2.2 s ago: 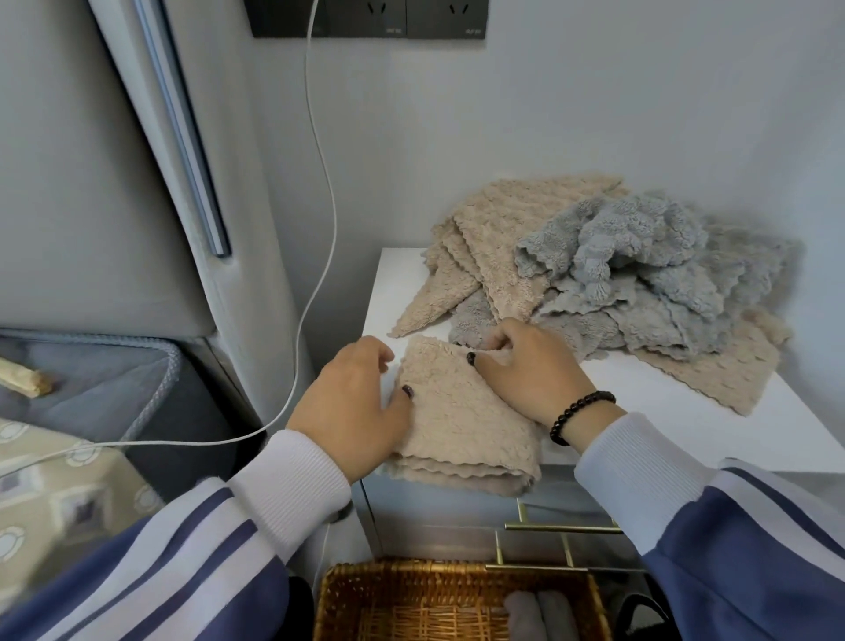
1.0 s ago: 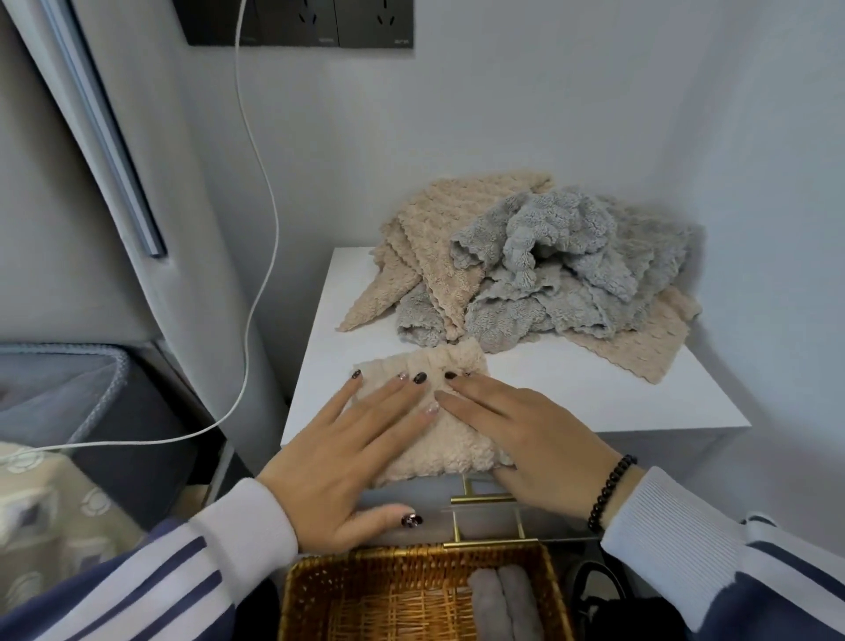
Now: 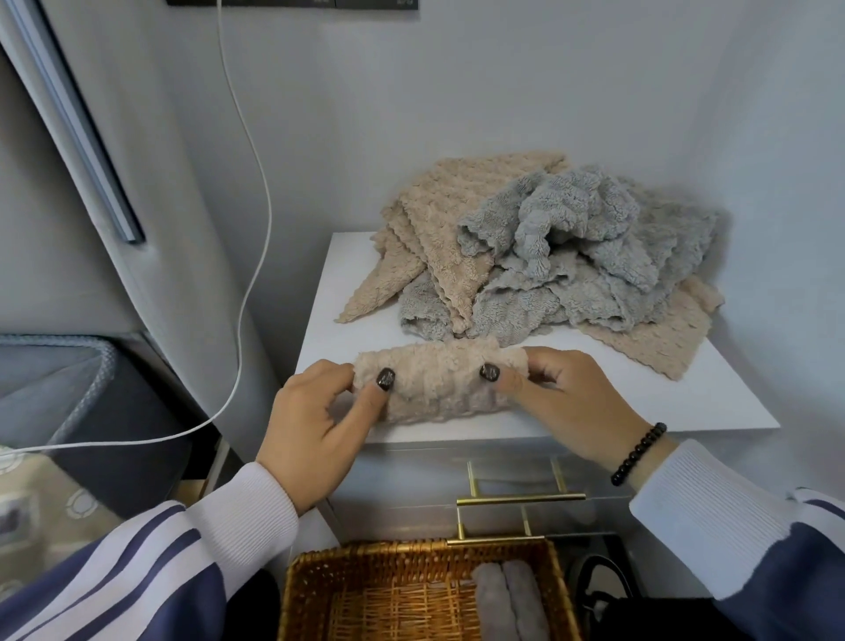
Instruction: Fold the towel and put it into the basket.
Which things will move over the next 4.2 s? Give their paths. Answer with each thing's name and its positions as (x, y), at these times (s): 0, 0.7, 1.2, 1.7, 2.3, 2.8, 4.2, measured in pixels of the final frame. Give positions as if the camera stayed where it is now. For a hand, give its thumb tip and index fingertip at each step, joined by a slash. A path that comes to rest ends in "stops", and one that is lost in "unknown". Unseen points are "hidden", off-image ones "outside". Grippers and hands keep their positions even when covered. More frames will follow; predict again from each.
beige textured towel: (438, 381) (429, 371) (428, 382) (430, 487) outside outside outside
left hand: (384, 376)/(361, 407) (378, 341)/(361, 346) (421, 422)/(407, 349) (402, 514)/(423, 457) outside/(432, 629) outside (510, 616)/(484, 578)
right hand: (486, 369)/(498, 397) (466, 335)/(484, 327) (440, 422)/(446, 351) (503, 508)/(472, 459) outside outside outside

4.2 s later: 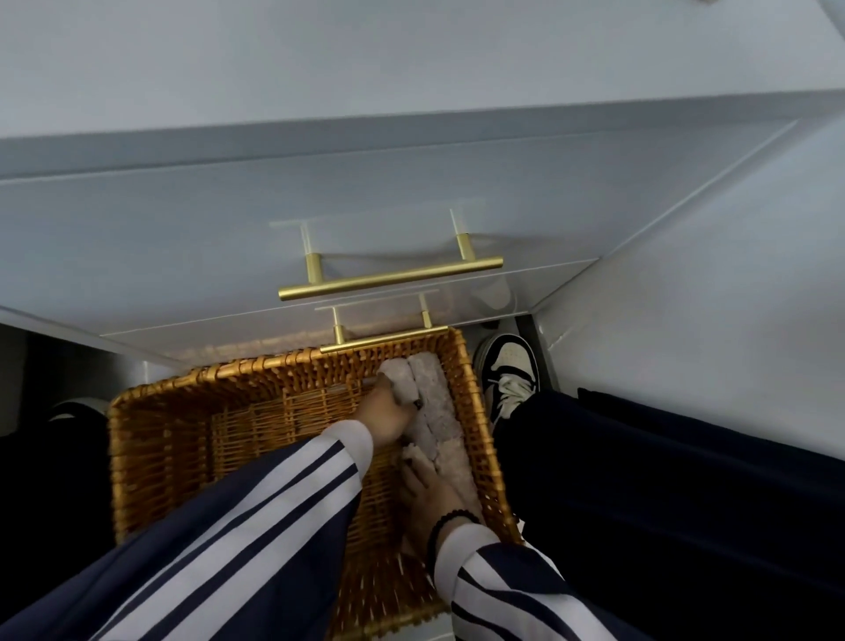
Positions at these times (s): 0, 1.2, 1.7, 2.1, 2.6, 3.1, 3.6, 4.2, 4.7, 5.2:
beige textured towel: (421, 478) (427, 494) (425, 526) (422, 569) (422, 569) (422, 569) hidden hidden hidden hidden
left hand: (413, 405)/(387, 374) (435, 405)/(413, 369) (397, 376)/(395, 390) (382, 382)/(390, 402) (378, 329)/(371, 344) outside outside outside unknown
right hand: (406, 535)/(383, 491) (410, 523)/(396, 471) unknown

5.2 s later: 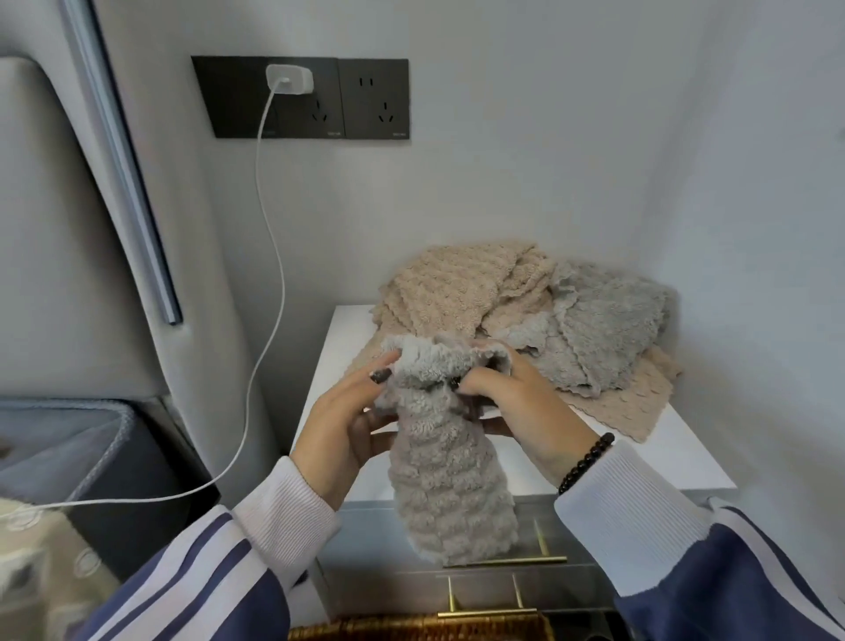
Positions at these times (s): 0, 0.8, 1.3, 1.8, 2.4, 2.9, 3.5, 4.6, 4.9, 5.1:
grey textured towel: (442, 443) (451, 435) (467, 480) (457, 250) (464, 496) (456, 472) (443, 454) stops
left hand: (404, 387)/(409, 356) (345, 355)/(331, 325) (358, 400)/(369, 415) (313, 124)/(336, 125) (336, 479)/(323, 511) (319, 428)/(334, 452) (328, 384)/(327, 404) (413, 455)/(402, 394) (386, 459)/(370, 400) (407, 480)/(397, 430)
right hand: (447, 383)/(450, 371) (544, 365)/(545, 348) (564, 397)/(560, 391) (641, 100)/(633, 145) (618, 521)/(634, 534) (569, 421)/(566, 438) (532, 382)/(542, 403) (441, 450)/(447, 395) (480, 448)/(500, 386) (474, 462)/(484, 391)

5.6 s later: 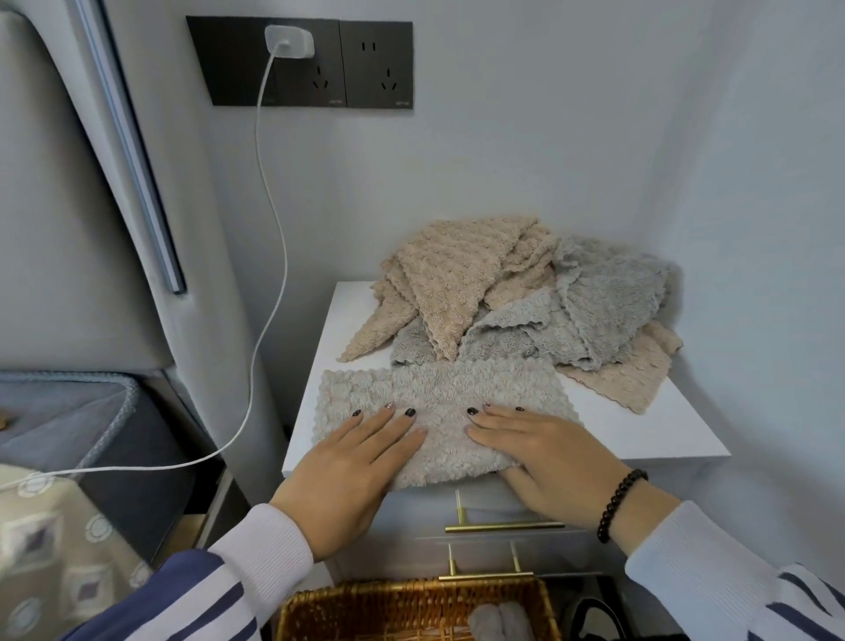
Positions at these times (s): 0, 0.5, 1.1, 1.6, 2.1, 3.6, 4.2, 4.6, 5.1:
grey textured towel: (445, 416) (465, 398) (466, 422) (453, 423) (462, 425) (502, 428) (440, 442) (457, 432) (450, 433)
left hand: (384, 477)/(418, 430) (373, 393)/(378, 378) (364, 355)/(343, 396) (440, 411)/(434, 363) (411, 418)/(389, 363) (405, 461)/(409, 436) (376, 454)/(391, 431) (379, 454)/(392, 439) (373, 446)/(386, 441)
right hand: (498, 456)/(460, 417) (563, 380)/(557, 371) (540, 362)/(553, 367) (471, 410)/(456, 383) (513, 393)/(527, 362) (535, 337)/(545, 315) (415, 421)/(410, 391) (405, 443)/(412, 413) (397, 431)/(391, 420)

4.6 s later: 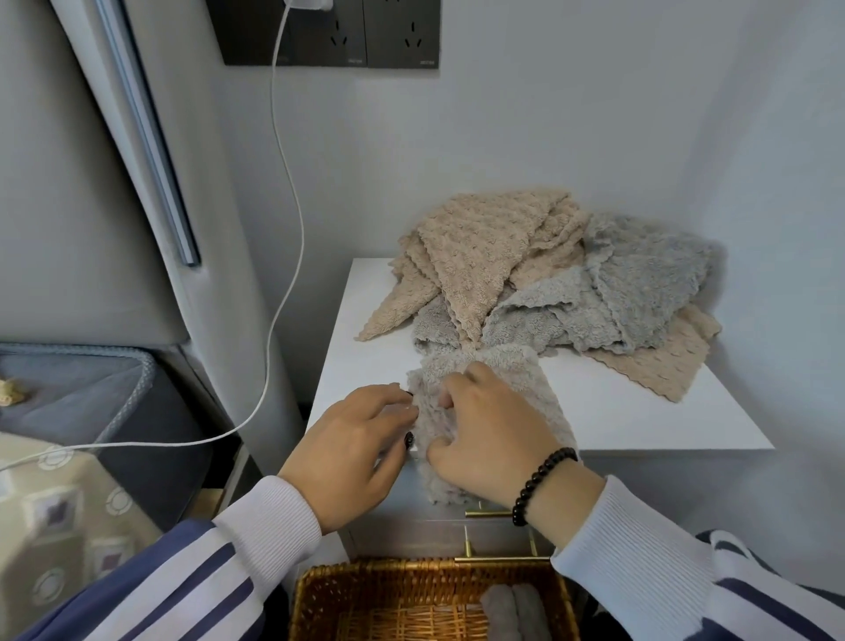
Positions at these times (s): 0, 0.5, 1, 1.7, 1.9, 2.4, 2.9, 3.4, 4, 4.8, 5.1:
grey textured towel: (482, 416) (475, 417) (475, 428) (496, 429) (481, 442) (500, 403) (474, 428) (469, 417) (462, 391) (463, 400) (461, 424)
left hand: (400, 437)/(413, 422) (394, 429)/(407, 424) (459, 414)/(465, 365) (466, 433)/(454, 363) (452, 429)/(433, 345) (503, 518)/(498, 412) (426, 500)/(462, 433) (420, 451)/(427, 422) (408, 380)/(385, 409) (470, 464)/(446, 361) (436, 469)/(432, 395)
right hand: (428, 427)/(435, 395) (421, 414)/(413, 403) (492, 405)/(475, 390) (503, 379)/(506, 346) (501, 413)/(525, 409) (532, 402)/(532, 399) (506, 519)/(478, 415) (519, 445)/(509, 416) (498, 364)/(526, 378) (458, 427)/(463, 351) (481, 459)/(473, 370)

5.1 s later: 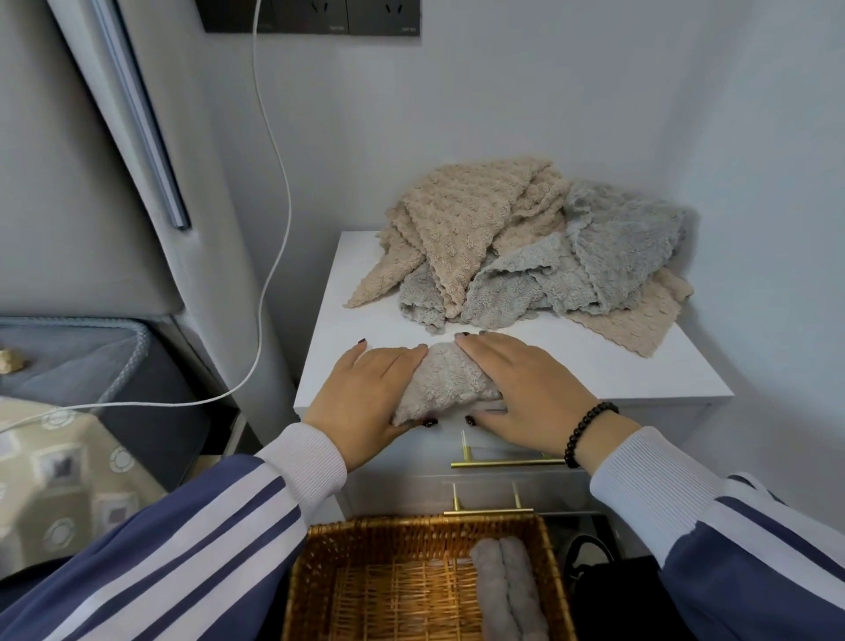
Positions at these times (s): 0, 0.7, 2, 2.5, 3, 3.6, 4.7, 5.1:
grey textured towel: (445, 379) (459, 560) (457, 577) (475, 603) (484, 606) (479, 592) (471, 608) (471, 608)
left hand: (422, 421)/(417, 353) (439, 550)/(439, 526) (450, 569)/(451, 575) (482, 558)/(484, 561) (504, 538)/(499, 558) (498, 543)/(489, 553) (457, 514)/(456, 523) (454, 478)/(446, 471)
right hand: (463, 410)/(455, 328) (487, 585)/(491, 579) (454, 599)/(460, 610) unknown

